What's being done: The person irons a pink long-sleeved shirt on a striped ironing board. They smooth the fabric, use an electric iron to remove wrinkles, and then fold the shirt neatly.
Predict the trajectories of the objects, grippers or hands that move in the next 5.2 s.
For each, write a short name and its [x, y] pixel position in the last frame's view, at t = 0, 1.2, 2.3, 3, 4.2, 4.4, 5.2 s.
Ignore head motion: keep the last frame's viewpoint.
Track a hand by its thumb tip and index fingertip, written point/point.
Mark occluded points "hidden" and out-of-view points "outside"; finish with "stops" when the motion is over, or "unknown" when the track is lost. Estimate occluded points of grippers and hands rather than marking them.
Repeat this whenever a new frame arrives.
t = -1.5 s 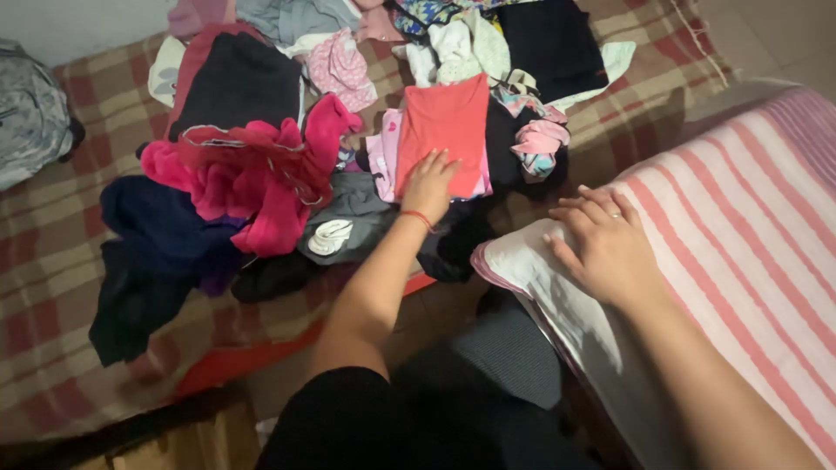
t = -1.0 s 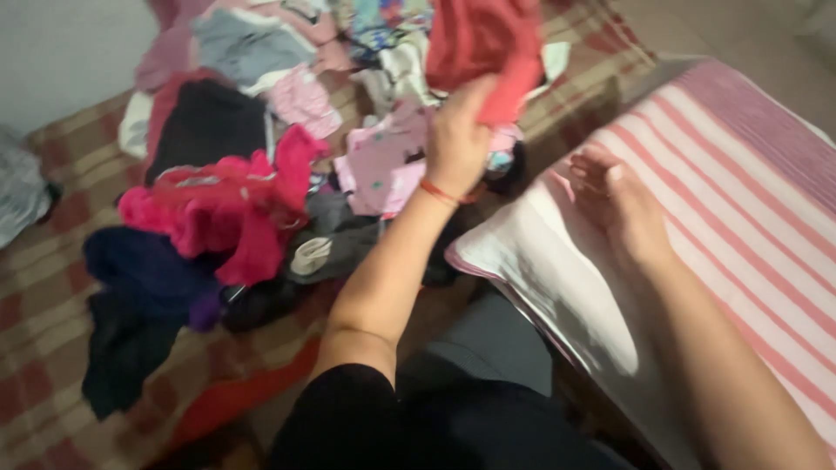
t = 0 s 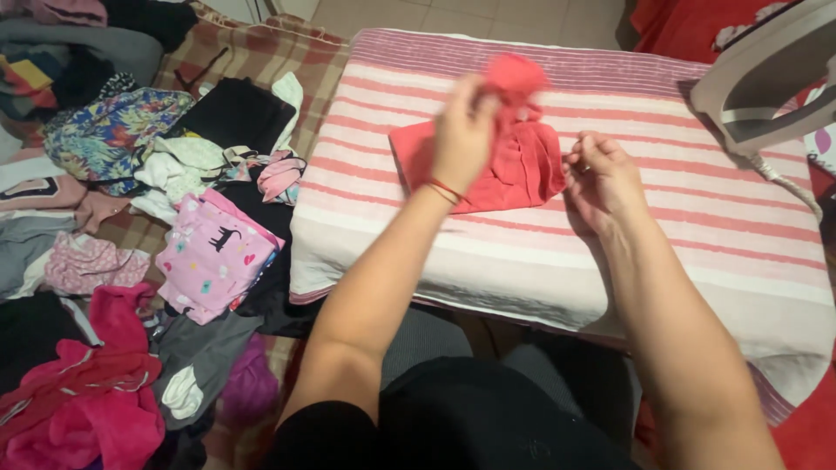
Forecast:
coral pink long-sleeved shirt: [503, 157] [532, 176] [520, 176] [499, 173] [510, 166] [510, 159] [493, 151]
left hand: [497, 103]/[490, 84] [444, 126]/[406, 87] [512, 182]/[540, 179] [544, 307]/[552, 276] [483, 222]/[496, 195] [450, 193]/[467, 170] [439, 191]/[452, 161]
right hand: [584, 138]/[582, 137] [543, 314]/[537, 304] [641, 201]/[636, 207] [609, 216]/[614, 214] [619, 239]/[604, 240] [608, 237]/[598, 215] [494, 202]/[494, 190]

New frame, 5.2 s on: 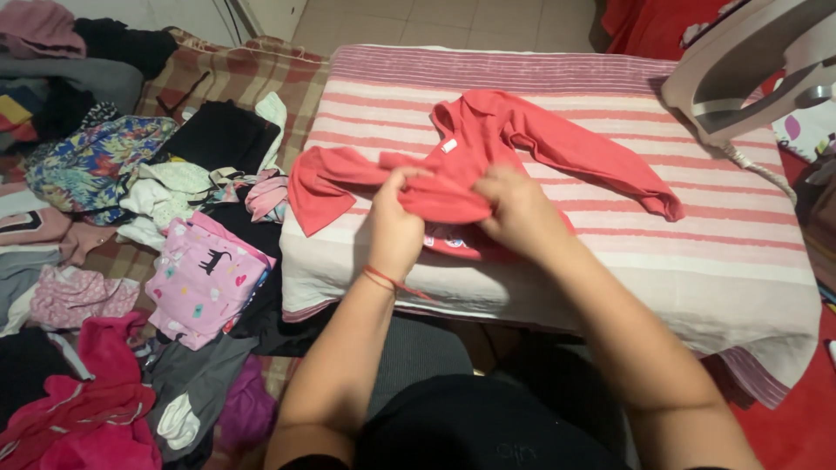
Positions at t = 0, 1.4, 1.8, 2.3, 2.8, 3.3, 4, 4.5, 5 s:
coral pink long-sleeved shirt: [470, 163] [532, 163] [530, 164] [527, 166] [530, 172] [531, 170] [531, 176] [532, 161] [533, 162]
left hand: [420, 204]/[431, 174] [488, 92]/[504, 73] [521, 123]/[528, 92] [543, 126]/[562, 88] [546, 127]/[555, 95] [523, 111]/[542, 92] [550, 127]/[553, 118] [495, 108]/[517, 75] [487, 101]/[514, 65]
right hand: [475, 213]/[474, 201] [542, 122]/[547, 92] [542, 132]/[537, 122] [565, 116]/[566, 92] [569, 124]/[585, 110] [575, 126]/[588, 114] [557, 120]/[570, 116] [574, 117]/[555, 96] [564, 117]/[564, 96]

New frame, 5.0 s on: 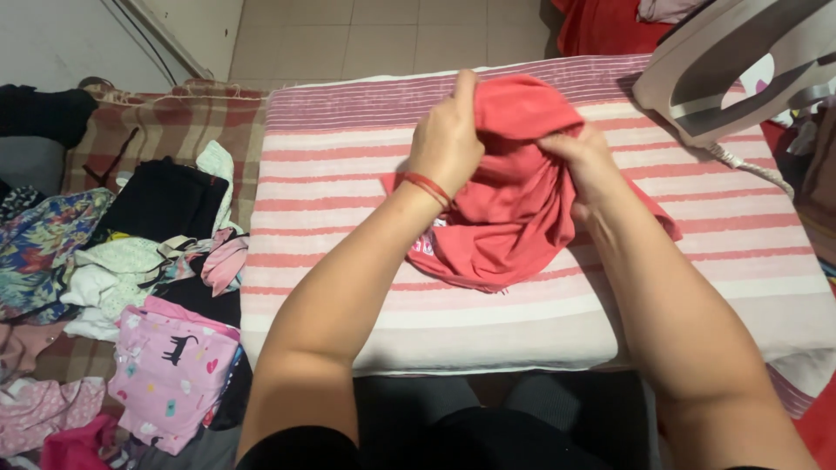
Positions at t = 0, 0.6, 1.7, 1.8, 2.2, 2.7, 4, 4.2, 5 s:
coral pink long-sleeved shirt: [509, 193] [509, 192] [513, 200] [516, 204] [508, 193] [514, 196] [469, 182] [474, 189] [459, 177]
left hand: [449, 133]/[473, 91] [461, 143]/[480, 106] [509, 143]/[514, 106] [531, 162]/[535, 155] [488, 131]/[489, 111] [529, 179]/[541, 135] [273, 86]/[257, 25] [455, 182]/[462, 113] [349, 97]/[351, 26]
right hand: [536, 145]/[533, 117] [543, 143]/[540, 101] [532, 143]/[548, 112] [534, 139]/[551, 118] [524, 136]/[527, 107] [582, 99]/[546, 98] [511, 160]/[525, 154] [494, 180]/[513, 184] [514, 190]/[533, 92]

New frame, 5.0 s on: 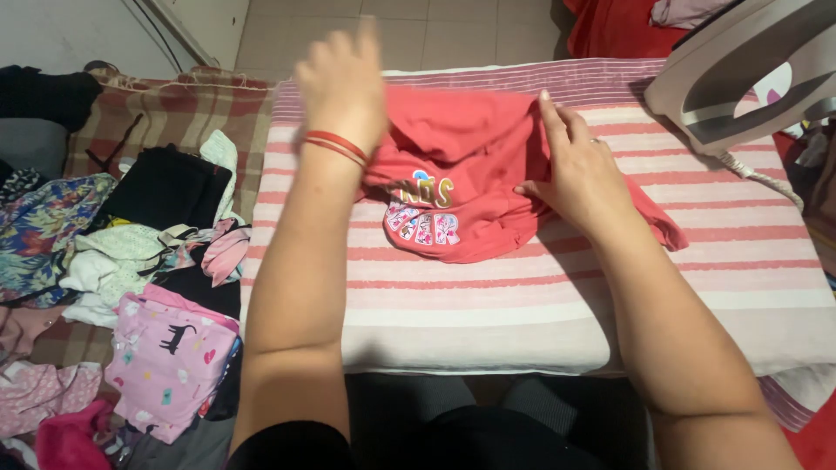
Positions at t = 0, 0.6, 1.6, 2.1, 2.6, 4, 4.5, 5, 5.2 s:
coral pink long-sleeved shirt: [468, 176] [472, 181] [492, 176] [499, 178] [494, 185] [494, 159] [502, 160] [468, 155] [496, 166]
left hand: [358, 90]/[364, 17] [439, 91]/[448, 84] [502, 170]/[485, 146] [483, 145]/[481, 129] [487, 126]/[492, 114] [466, 135]/[484, 101] [489, 144]/[497, 103] [514, 182]/[519, 146] [478, 137]/[485, 124]
right hand: [522, 192]/[547, 94] [522, 199]/[510, 197] [562, 158]/[558, 167] [584, 150]/[592, 145] [502, 174]/[524, 129] [520, 149]/[524, 122] [549, 134]/[537, 122] [535, 143]/[542, 127] [524, 160]/[518, 128]

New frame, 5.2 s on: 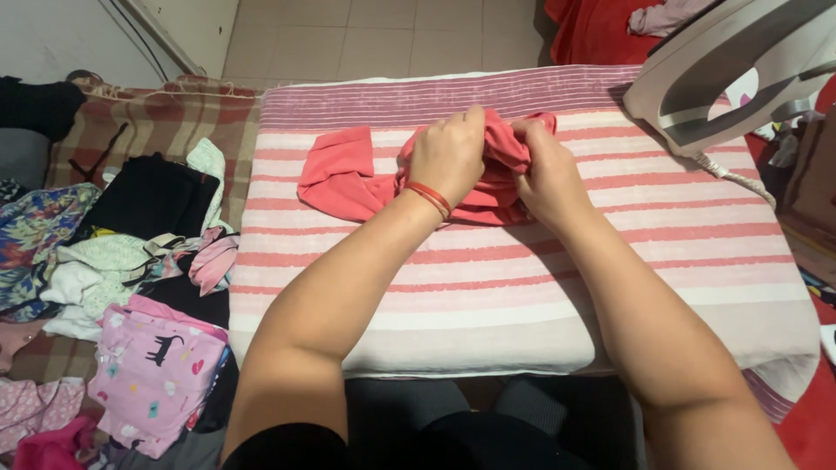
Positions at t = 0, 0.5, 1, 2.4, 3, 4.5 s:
coral pink long-sleeved shirt: [486, 170] [452, 166] [473, 173] [481, 171] [493, 168] [491, 171]
left hand: [468, 142]/[474, 129] [524, 181]/[530, 169] [490, 165]/[499, 124] [461, 135]/[476, 93] [493, 161]/[502, 141] [470, 150]/[481, 123]
right hand: [513, 163]/[506, 133] [536, 141]/[547, 137] [528, 153]/[541, 151] [516, 134]/[500, 123] [531, 133]/[550, 134] [513, 139]/[519, 134]

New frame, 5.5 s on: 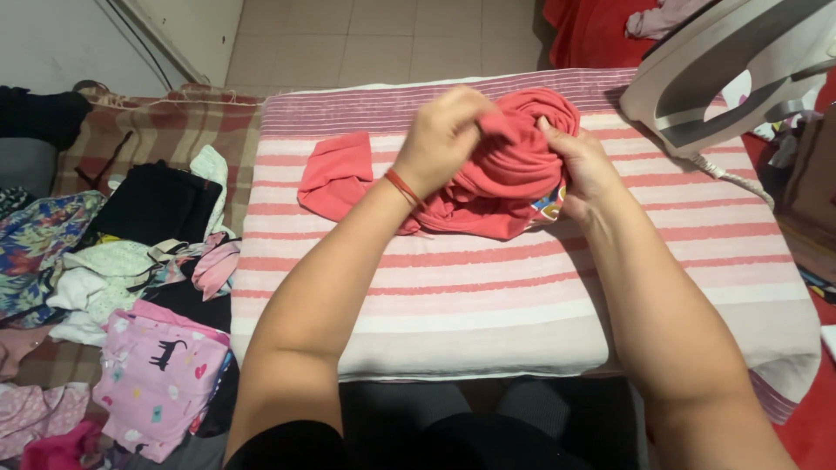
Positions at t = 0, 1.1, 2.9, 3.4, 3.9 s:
coral pink long-sleeved shirt: [486, 176] [456, 167] [458, 174] [465, 168] [460, 172]
left hand: [469, 118]/[503, 128] [411, 119]/[385, 93] [395, 155]/[395, 158] [411, 154]/[408, 157] [418, 160]/[405, 168]
right hand: [535, 121]/[524, 120] [526, 128]/[540, 116] [558, 209]/[556, 212] unknown

